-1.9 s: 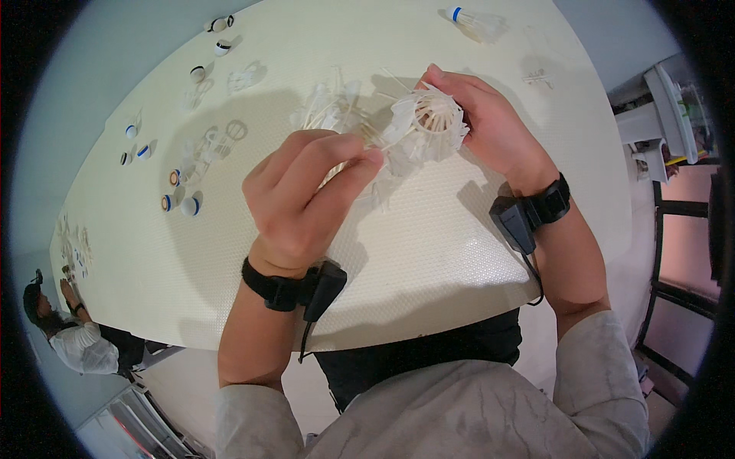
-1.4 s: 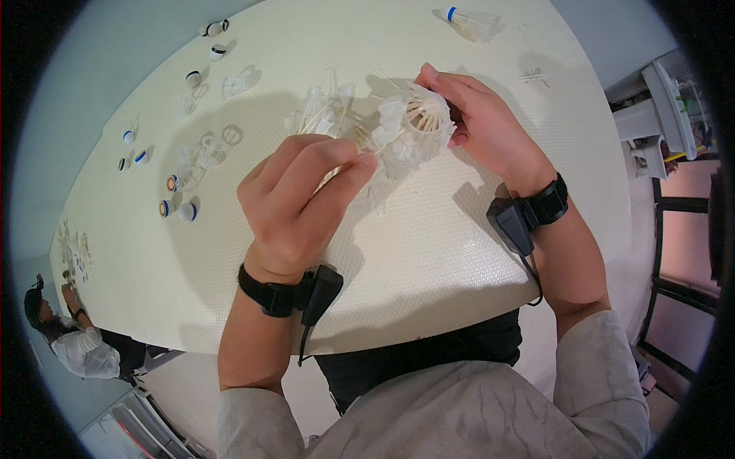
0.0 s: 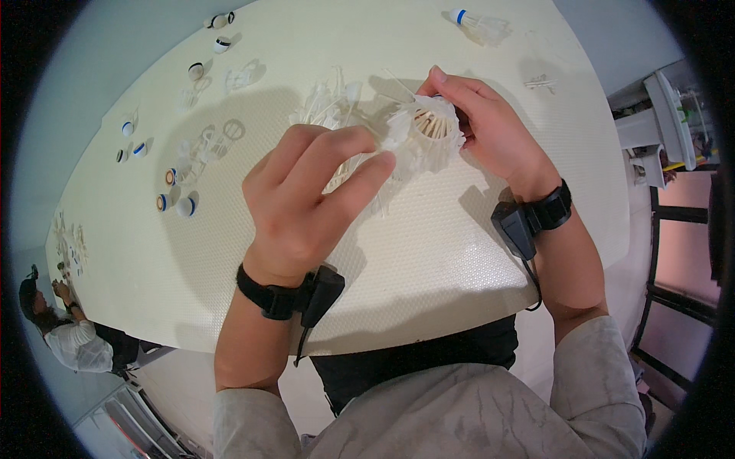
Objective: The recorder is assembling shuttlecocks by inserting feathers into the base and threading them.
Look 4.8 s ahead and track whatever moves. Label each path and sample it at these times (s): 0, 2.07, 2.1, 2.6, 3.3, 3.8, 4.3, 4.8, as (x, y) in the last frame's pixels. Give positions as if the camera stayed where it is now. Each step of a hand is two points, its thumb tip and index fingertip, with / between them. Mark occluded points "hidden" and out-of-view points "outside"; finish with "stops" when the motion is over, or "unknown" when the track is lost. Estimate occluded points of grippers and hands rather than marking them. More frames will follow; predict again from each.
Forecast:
white feather shuttlecock with blue band: (428, 127) (441, 132) (441, 132) (438, 133) (435, 134) (432, 135) (428, 136) (414, 136)
left hand: (366, 163)/(385, 159) (375, 160)/(394, 157) (375, 160)/(393, 158) (378, 170)/(390, 157) (379, 169)/(388, 156) (376, 162)/(385, 156) (374, 163)/(383, 155) (377, 158)/(398, 145)
right hand: (435, 65)/(417, 105) (440, 67)/(415, 99) (440, 66)/(415, 99) (437, 68)/(413, 102) (433, 74)/(409, 106) (433, 73)/(407, 103) (431, 74)/(407, 105) (416, 81)/(399, 123)

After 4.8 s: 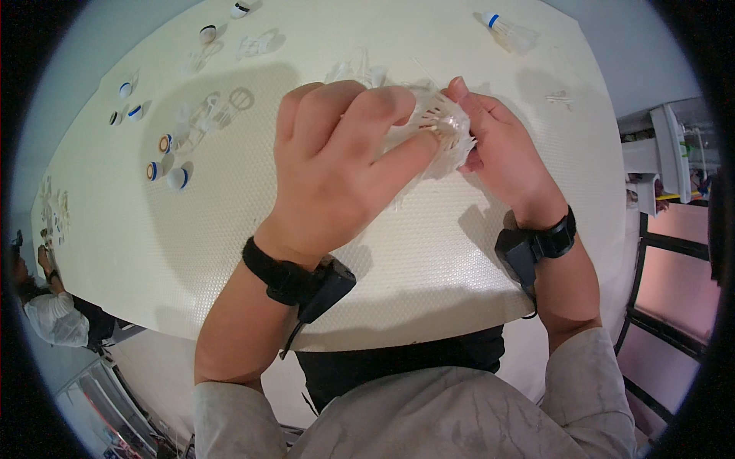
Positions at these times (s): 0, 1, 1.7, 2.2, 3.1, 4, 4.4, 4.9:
white feather shuttlecock with blue band: (440, 130) (422, 144) (394, 137) (401, 121) (355, 148) (465, 9) (405, 18) (395, 20)
left hand: (397, 148)/(426, 137) (405, 161)/(411, 159) (395, 143)/(373, 153) (323, 118)/(299, 11) (229, 97)/(290, 15) (240, 99)/(266, 47) (259, 76)/(261, 47) (283, 72)/(279, 50)
right hand: (450, 74)/(421, 115) (442, 76)/(419, 125) (433, 78)/(412, 128) (439, 75)/(424, 107) (374, 148)/(391, 124) (497, 43)/(494, 38) (468, 53)/(480, 33) (415, 60)/(412, 41)

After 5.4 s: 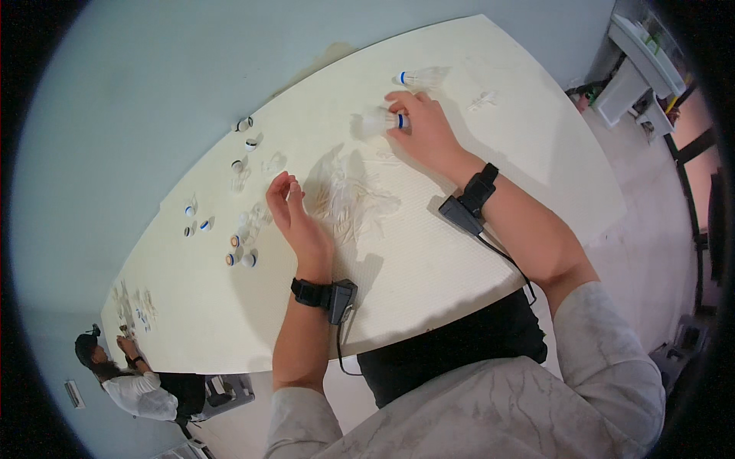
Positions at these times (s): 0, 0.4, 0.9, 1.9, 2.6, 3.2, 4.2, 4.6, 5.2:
white feather shuttlecock with blue band: (385, 120) (416, 99) (377, 57) stops
white cork base with blue band: (237, 240) (237, 240) (237, 240) (237, 240) (225, 235) (346, 189) (350, 176) stops
white plastic shuttlecock frame: (264, 213) (264, 213) (264, 213) (264, 213) (264, 213) (264, 213) (321, 182) (336, 183) (336, 183)
left hand: (291, 182)/(286, 170) (294, 184)/(287, 172) (266, 183)/(259, 172) (202, 224)/(201, 215) (232, 229)/(224, 216) (349, 187)/(336, 169) (311, 189)/(307, 187) (338, 190)/(336, 181) (345, 195)/(343, 183)
right hand: (390, 129)/(390, 97) (391, 113)/(439, 39) (413, 93)/(417, 78) (403, 120)/(400, 118) (403, 121)/(401, 117) (360, 181)/(343, 177) (364, 158)/(346, 159) (362, 170)/(345, 168) (359, 172)/(344, 166)

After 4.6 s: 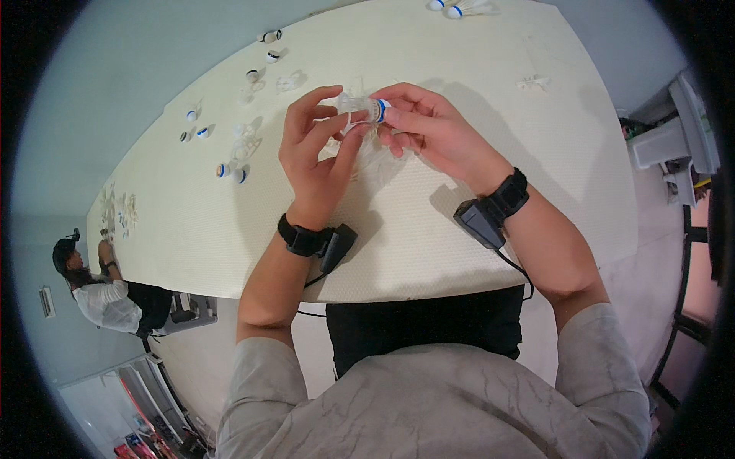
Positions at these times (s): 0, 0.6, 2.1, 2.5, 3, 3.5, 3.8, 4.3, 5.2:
white cork base with blue band: (382, 111) (384, 108) (432, 68) (433, 64) (439, 63) (448, 62) (440, 63) (445, 58) (465, 102)
white plastic shuttlecock frame: (359, 111) (359, 113) (413, 57) (414, 52) (420, 50) (429, 51) (422, 54) (430, 48) (455, 95)
left hand: (359, 120)/(360, 111) (365, 129)/(367, 115) (351, 119)/(361, 106) (389, 123)/(402, 105) (387, 125)/(394, 110) (389, 135)/(396, 113) (379, 126)/(389, 109) (248, 357)/(265, 369) (324, 292)/(333, 293)
right hand: (392, 106)/(373, 100) (388, 109)/(373, 97) (436, 57)/(429, 67) (438, 50)/(429, 62) (441, 49)/(434, 58) (449, 49)/(442, 59) (445, 49)/(438, 59) (450, 45)/(446, 54) (476, 99)/(463, 105)

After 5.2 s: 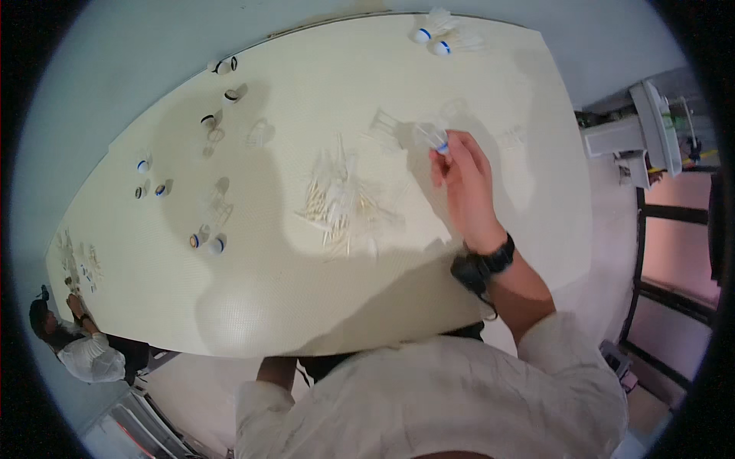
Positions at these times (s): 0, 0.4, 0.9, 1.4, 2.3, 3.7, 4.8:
white cork base with blue band: (442, 147) (427, 105) (427, 93) (439, 90) (445, 89) (457, 77) (435, 93)
white plastic shuttlecock frame: (430, 134) (411, 98) (416, 79) (434, 73) (446, 72) (436, 103) (418, 130)
white feather: hidden hidden hidden hidden hidden (252, 181) (290, 191)
left hand: (296, 309)/(304, 308) (278, 309)/(281, 310) (290, 425)/(294, 421) (384, 423)/(384, 410) (403, 147)/(397, 142) (241, 187)/(222, 179) (294, 186)/(279, 190)
right hand: (452, 143)/(438, 146) (439, 93)/(427, 103) (440, 83)/(424, 93) (453, 81)/(438, 88) (460, 83)/(447, 89) (480, 30)/(436, 92) (463, 35)/(409, 110)

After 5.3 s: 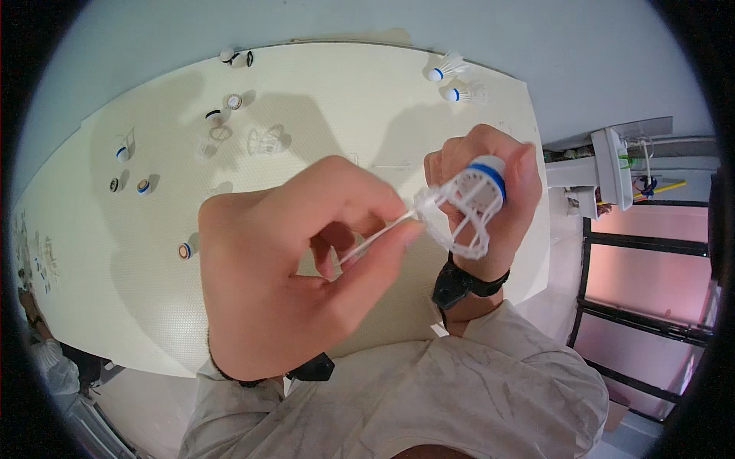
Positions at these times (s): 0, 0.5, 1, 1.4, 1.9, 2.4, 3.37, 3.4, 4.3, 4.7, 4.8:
white cork base with blue band: (488, 173) (485, 156) (477, 149) (480, 149) (469, 153) (465, 142) (531, 115) (533, 115) (539, 118) stops
white plastic shuttlecock frame: (463, 209) (467, 179) (467, 171) (471, 175) (458, 183) (452, 166) (510, 103) (511, 103) (518, 103) stops
white feather: (388, 229) (389, 194) (390, 193) (400, 197) (403, 198) (398, 171) (469, 79) (471, 79) (479, 75) stops
left hand: (382, 228)/(378, 225) (370, 200)/(360, 218) (370, 203)/(361, 225) (382, 206)/(368, 229) (377, 204)/(363, 231) (377, 183)/(365, 198) (370, 186)/(379, 169) (370, 185)/(380, 168) (372, 160)/(379, 148) (371, 170)/(369, 164) (368, 169)/(368, 162)
right hand: (520, 146)/(459, 185) (515, 109)/(455, 165) (502, 101)/(450, 163) (513, 102)/(450, 161) (508, 106)/(430, 163) (504, 92)/(432, 147) (553, 89)/(515, 99) (556, 91)/(517, 100) (556, 91)/(521, 99) (559, 93)/(526, 99) (560, 93)/(527, 102)

